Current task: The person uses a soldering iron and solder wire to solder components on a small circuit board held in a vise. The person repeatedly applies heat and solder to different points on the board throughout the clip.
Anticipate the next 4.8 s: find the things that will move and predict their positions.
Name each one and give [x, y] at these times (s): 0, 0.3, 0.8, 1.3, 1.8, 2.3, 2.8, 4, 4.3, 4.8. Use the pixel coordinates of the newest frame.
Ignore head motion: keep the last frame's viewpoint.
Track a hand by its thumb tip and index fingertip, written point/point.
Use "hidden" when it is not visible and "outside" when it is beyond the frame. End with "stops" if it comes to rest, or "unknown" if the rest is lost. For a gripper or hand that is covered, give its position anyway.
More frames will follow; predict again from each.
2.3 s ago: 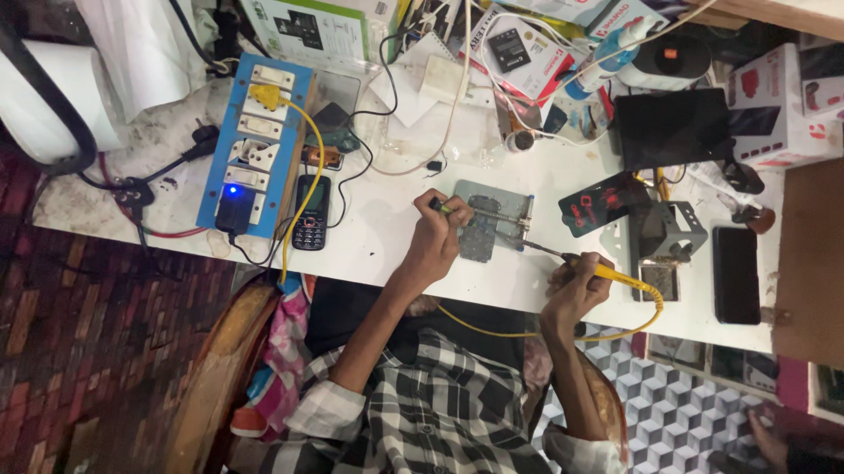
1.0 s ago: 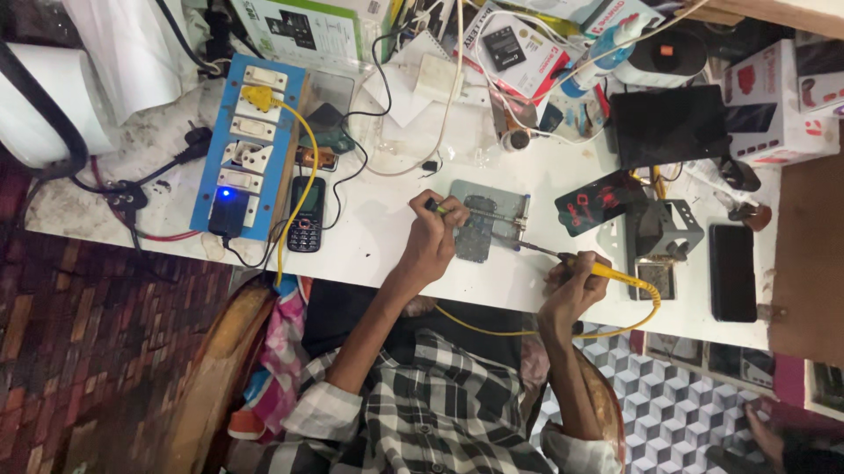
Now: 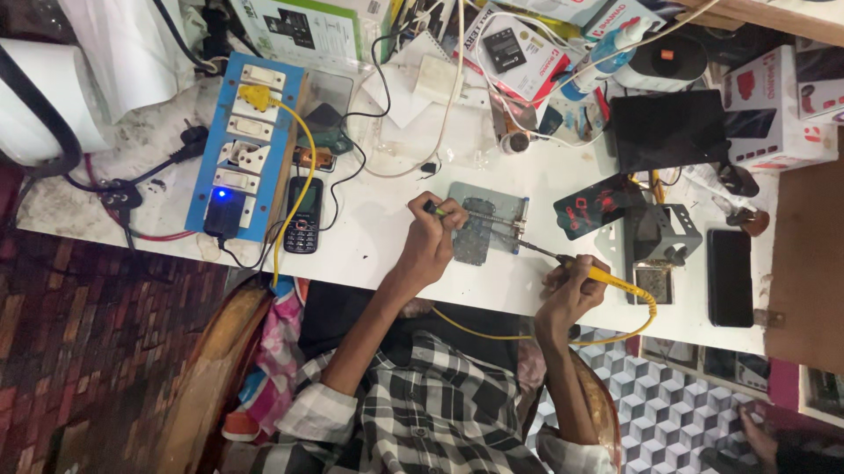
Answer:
left hand: [449, 215]/[439, 211] [451, 214]/[440, 211] [450, 215]/[438, 212] [451, 215]/[437, 214] [449, 224]/[438, 220] [545, 307]/[531, 315] [563, 262]/[557, 262] [563, 259]/[562, 260] [557, 264]/[559, 260] [488, 327]/[487, 292]
right hand: [588, 259]/[579, 263] [588, 260]/[579, 264] [586, 260]/[579, 262] [584, 261]/[577, 264] [581, 263]/[576, 264] [579, 262]/[571, 264] stops

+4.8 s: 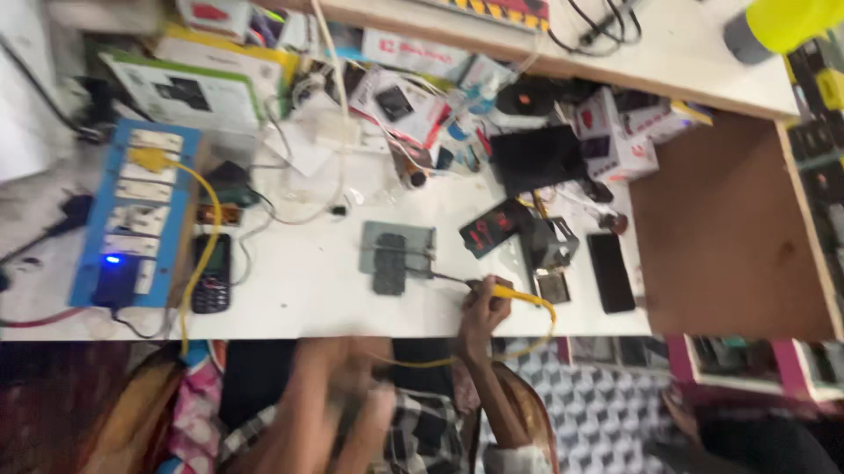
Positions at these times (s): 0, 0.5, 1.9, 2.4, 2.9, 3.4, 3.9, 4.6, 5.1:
thin green and black hand tool: hidden [388, 257] [371, 243] [357, 247] [378, 244] [380, 245] [379, 252] stops
left hand: [404, 344]/[397, 310] [371, 233]/[364, 212] [368, 246]/[359, 225] [365, 246]/[351, 222] [384, 249]/[372, 223] [386, 249]/[377, 225] [386, 257]/[375, 233] [385, 259]/[369, 234] [380, 257]/[362, 229]

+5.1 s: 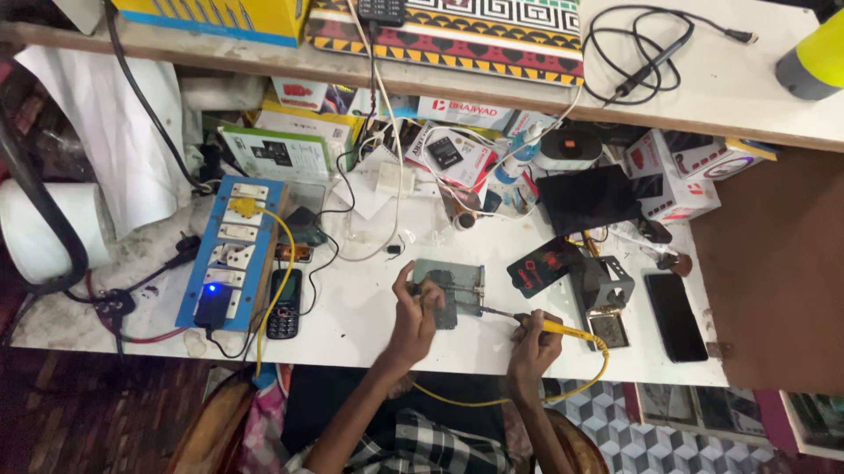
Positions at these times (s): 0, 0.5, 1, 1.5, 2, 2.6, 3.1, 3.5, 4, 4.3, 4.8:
thin green and black hand tool: [426, 292] [425, 287] [425, 281] [424, 275] [421, 277] [409, 286] [401, 292] [395, 289] [413, 283] [404, 286] [410, 292]
left hand: [431, 294]/[415, 267] [617, 425]/[624, 415] [503, 349]/[515, 344] [412, 257]/[419, 247] [408, 259]/[415, 249] [404, 281]/[408, 270] [392, 281]/[397, 273] [384, 282]/[390, 274] [411, 283]/[417, 275] [401, 283]/[408, 279] [411, 291]/[412, 284]

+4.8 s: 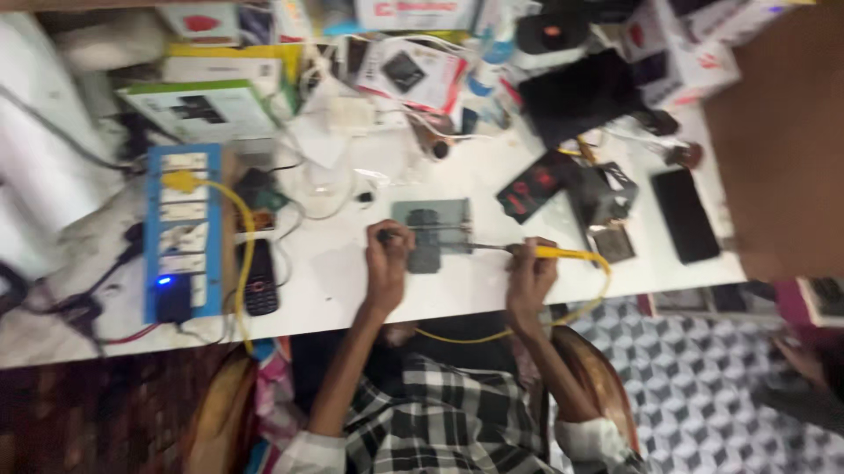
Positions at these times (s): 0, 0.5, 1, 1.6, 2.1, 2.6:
thin green and black hand tool: [397, 238] [404, 238] [408, 227] [407, 234] [421, 227] [406, 225]
left hand: [398, 237]/[398, 229] [406, 235]/[407, 232] [409, 226]/[410, 221] [410, 230]/[410, 226] [420, 220]/[398, 184] [409, 224]/[399, 201]

